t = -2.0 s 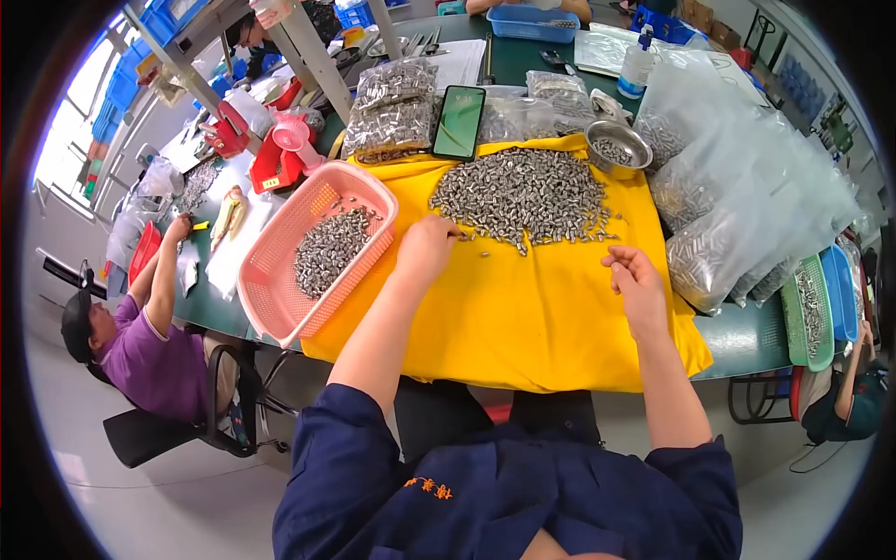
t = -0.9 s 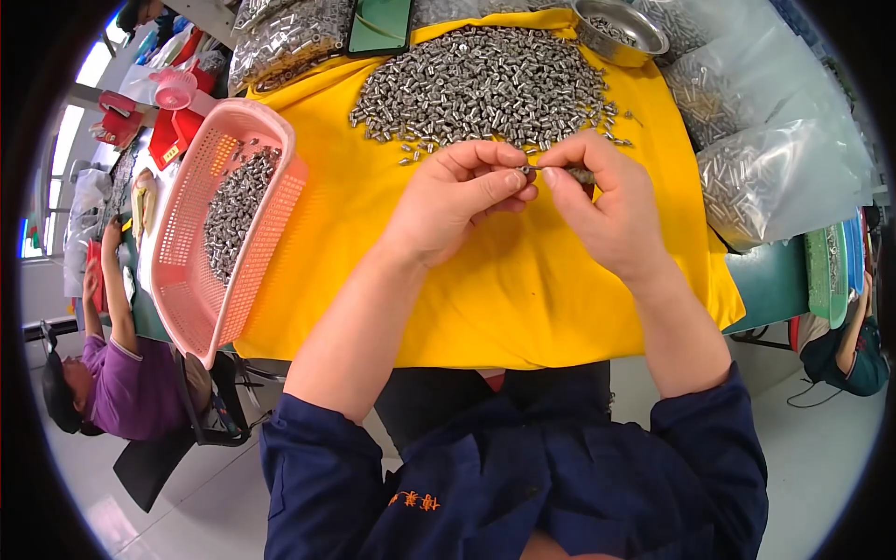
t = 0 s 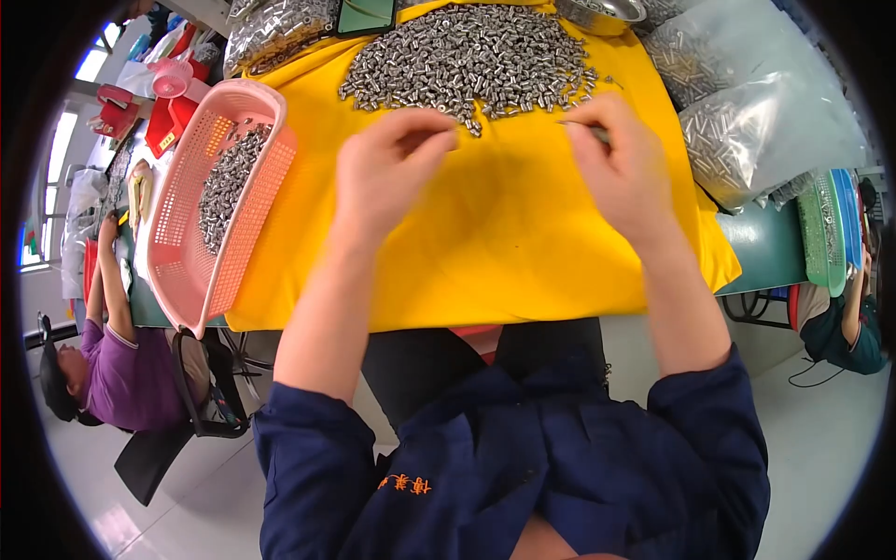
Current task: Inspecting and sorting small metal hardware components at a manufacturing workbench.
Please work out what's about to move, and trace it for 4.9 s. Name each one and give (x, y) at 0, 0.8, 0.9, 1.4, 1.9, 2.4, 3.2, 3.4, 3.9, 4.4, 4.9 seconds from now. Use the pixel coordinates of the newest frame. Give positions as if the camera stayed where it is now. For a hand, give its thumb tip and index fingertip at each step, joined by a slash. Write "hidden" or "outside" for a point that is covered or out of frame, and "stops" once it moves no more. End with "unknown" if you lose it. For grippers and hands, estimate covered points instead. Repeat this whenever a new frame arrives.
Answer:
thin metal gauge tool: (594, 130) (678, 177) (660, 100) (550, 135) (545, 140) (545, 130) (546, 137) (542, 139) (580, 104) (578, 104) (573, 110)
small silver metal cap: (455, 133) (354, 227) (404, 126) (507, 128) (514, 137) (512, 135) (508, 130) (514, 134) (519, 174) (523, 213) (523, 213)
left hand: (444, 138)/(446, 124) (343, 220)/(343, 207) (401, 137)/(402, 121) (497, 134)/(506, 118) (505, 147)/(511, 132) (489, 137)/(492, 127) (489, 129)/(504, 119) (500, 134)/(508, 125) (512, 227)/(523, 213) (458, 145)/(465, 134) (465, 146)/(468, 137)
right hand: (573, 128)/(576, 126) (677, 181)/(673, 176) (669, 113)/(658, 108) (537, 132)/(536, 120) (534, 140)/(542, 136) (530, 139)/(538, 135) (532, 139)/(533, 137) (532, 136)/(535, 137) (560, 100)/(557, 99) (554, 103)/(552, 100) (546, 108)/(547, 105)

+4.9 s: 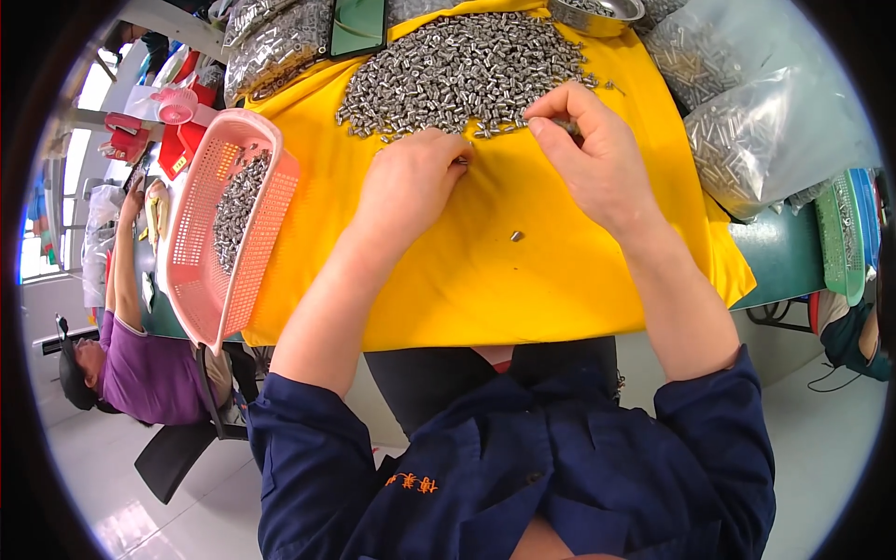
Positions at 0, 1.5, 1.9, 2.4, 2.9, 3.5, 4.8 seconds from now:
thin metal gauge tool: (563, 125) (535, 152) (541, 148) (535, 158) (568, 122) (564, 126) (537, 155)
small silver metal cap: (461, 161) hidden (479, 144) (494, 156) (511, 207) (528, 259) (528, 259)
left hand: (460, 165)/(463, 156) (481, 159)/(481, 148) (467, 142)/(477, 128) (483, 155)/(493, 144) (488, 194)/(496, 187) (471, 149)/(472, 140) (498, 159)/(500, 146)
right hand: (534, 124)/(536, 121) (525, 156)/(531, 151) (523, 149)/(525, 145) (520, 158)/(522, 154) (546, 123)/(547, 121) (538, 127)/(541, 122) (525, 159)/(528, 152)

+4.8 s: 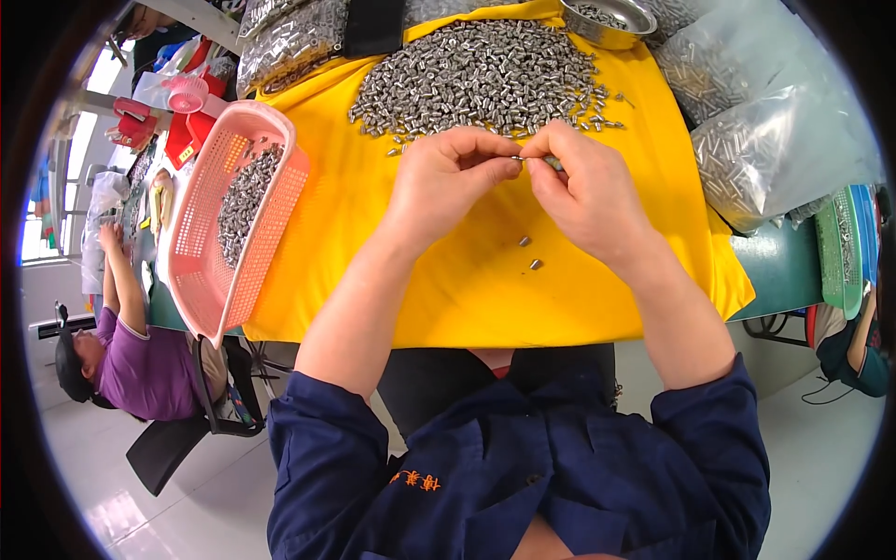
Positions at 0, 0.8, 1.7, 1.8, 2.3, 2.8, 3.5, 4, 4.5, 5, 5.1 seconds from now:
thin metal gauge tool: (549, 162) (549, 164) (533, 165) (532, 167) (560, 152) (555, 158) (584, 133) (577, 134) (576, 135) (563, 152) (558, 154)
small silver metal cap: (515, 160) (515, 162) (512, 161) (511, 163) (503, 147) (513, 155) (533, 213) (544, 249) stops
left hand: (510, 164)/(511, 152) (509, 167)/(512, 152) (508, 167)/(509, 155) (508, 168)/(508, 156) (493, 152)/(504, 136) (497, 154)/(507, 139) (530, 243)/(541, 230) (497, 139)/(493, 127) (492, 157)/(494, 152) (507, 158)/(513, 143) (509, 159)/(514, 143)
right hand: (537, 166)/(540, 159) (537, 167)/(542, 163) (529, 164)/(536, 163) (528, 165)/(535, 164) (540, 154)/(545, 151) (539, 158)/(540, 156) (563, 129)/(563, 123) (555, 133)/(555, 126) (551, 133)/(554, 127) (543, 153)/(545, 149) (541, 156)/(543, 153)

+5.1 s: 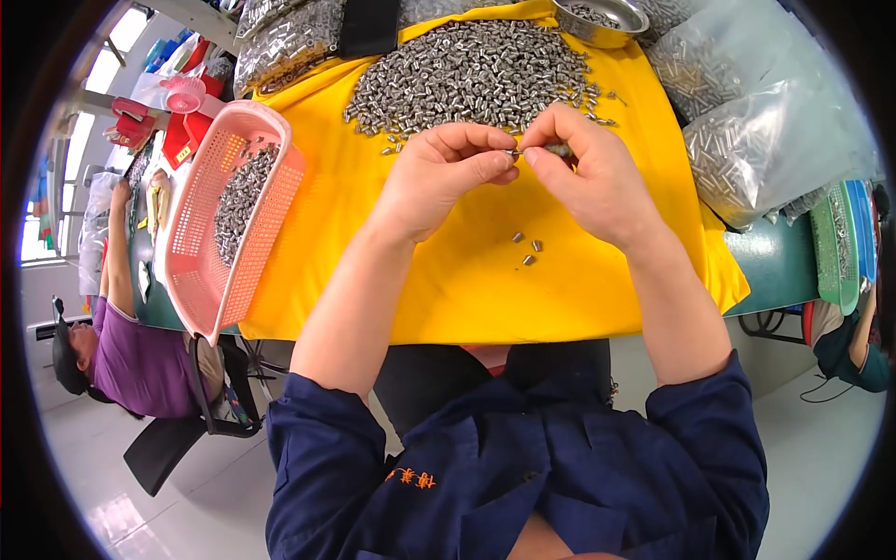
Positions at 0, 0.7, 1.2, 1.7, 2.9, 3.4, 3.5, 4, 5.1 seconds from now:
thin metal gauge tool: (552, 150) (561, 141) (556, 147) (549, 152) (552, 154) (551, 155) (552, 154) (581, 130) (564, 142)
small silver metal cap: (512, 154) (489, 137) (512, 149) (512, 149) (514, 154) (518, 152) (519, 152) hidden (546, 258)
left hand: (503, 156)/(508, 140) (484, 142)/(487, 127) (494, 146)/(504, 135) (504, 149)/(507, 141) (502, 155)/(506, 141) (511, 157)/(510, 142) (510, 155)/(510, 142) (505, 206)/(509, 194) (510, 145)/(516, 129)
right hand: (534, 153)/(536, 149) (543, 143)/(543, 136) (537, 148)/(538, 141) (535, 154)/(541, 149) (537, 157)/(542, 153) (536, 156)/(540, 153) (536, 155)/(541, 152) (563, 122)/(564, 118) (544, 142)/(547, 136)

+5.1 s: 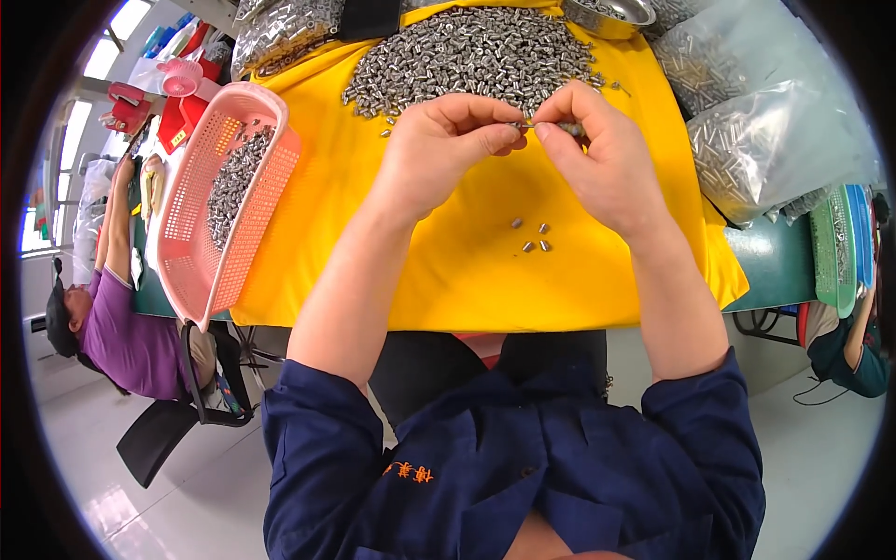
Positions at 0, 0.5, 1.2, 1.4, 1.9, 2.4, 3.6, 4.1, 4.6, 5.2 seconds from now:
thin metal gauge tool: (564, 129) (551, 138) (565, 127) (560, 129) (548, 139) (565, 122) (538, 137) (579, 143) (614, 120) (575, 99)
small silver metal cap: (519, 126) (522, 136) (499, 124) (504, 126) (516, 137) (496, 115) (504, 136) hidden hidden hidden
left hand: (509, 131)/(515, 116) (512, 141)/(518, 126) (494, 126)/(502, 112) (493, 126)/(499, 113) (505, 134)/(509, 126) (485, 118)/(488, 108) (498, 138)/(503, 126) (565, 38)/(561, 32) (498, 9)/(500, 0) (483, 131)/(487, 123)
right hand: (544, 128)/(547, 123) (538, 140)/(544, 134) (545, 124)/(548, 118) (540, 132)/(541, 124) (537, 141)/(539, 137) (548, 131)/(546, 122) (526, 139)/(529, 133) (561, 140)/(571, 127) (588, 112)/(592, 106) (548, 96)/(549, 88)

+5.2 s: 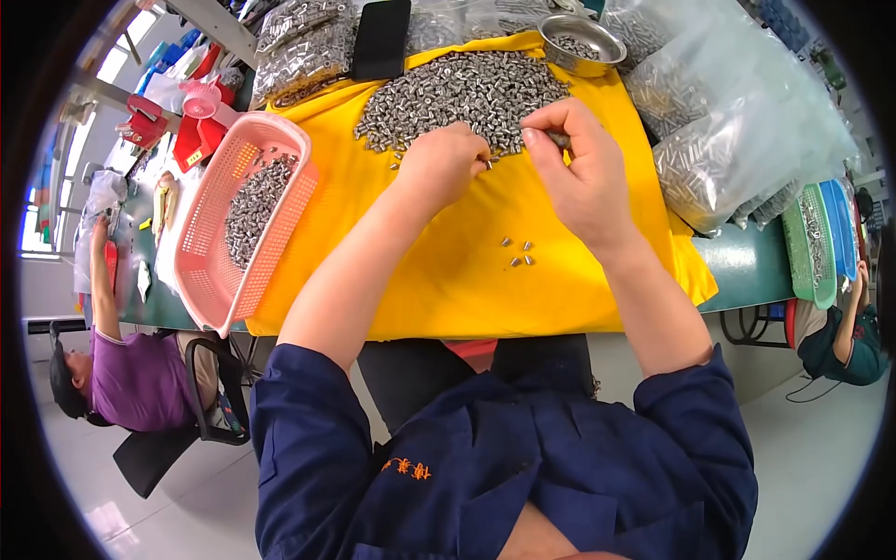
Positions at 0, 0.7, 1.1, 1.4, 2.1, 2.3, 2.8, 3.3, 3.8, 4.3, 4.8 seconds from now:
thin metal gauge tool: (554, 137) (533, 170) (526, 177) (551, 159) (536, 168) (533, 171) (532, 170) (527, 171) (529, 168) (540, 177) (591, 127)
small silver metal cap: (486, 162) (502, 173) (506, 175) (505, 173) (503, 168) (502, 170) (504, 169) (505, 170) (497, 164) hidden hidden
left hand: (480, 164)/(484, 156) (494, 176)/(498, 164) (498, 179)/(500, 170) (475, 168)/(479, 158) (488, 166)/(496, 158) (490, 169)/(497, 162) (496, 169)/(499, 160) (497, 168)/(499, 160) (473, 158)/(473, 150) (573, 45)/(564, 33) (480, 155)/(489, 146)
right hand: (533, 136)/(534, 130) (520, 172)/(523, 166) (518, 178)/(522, 175) (533, 165)/(538, 160) (521, 169)/(523, 164) (521, 174)/(525, 171) (519, 172)/(522, 166) (520, 171)/(521, 169) (529, 162)/(531, 162) (529, 176)/(533, 166) (572, 127)/(568, 123)

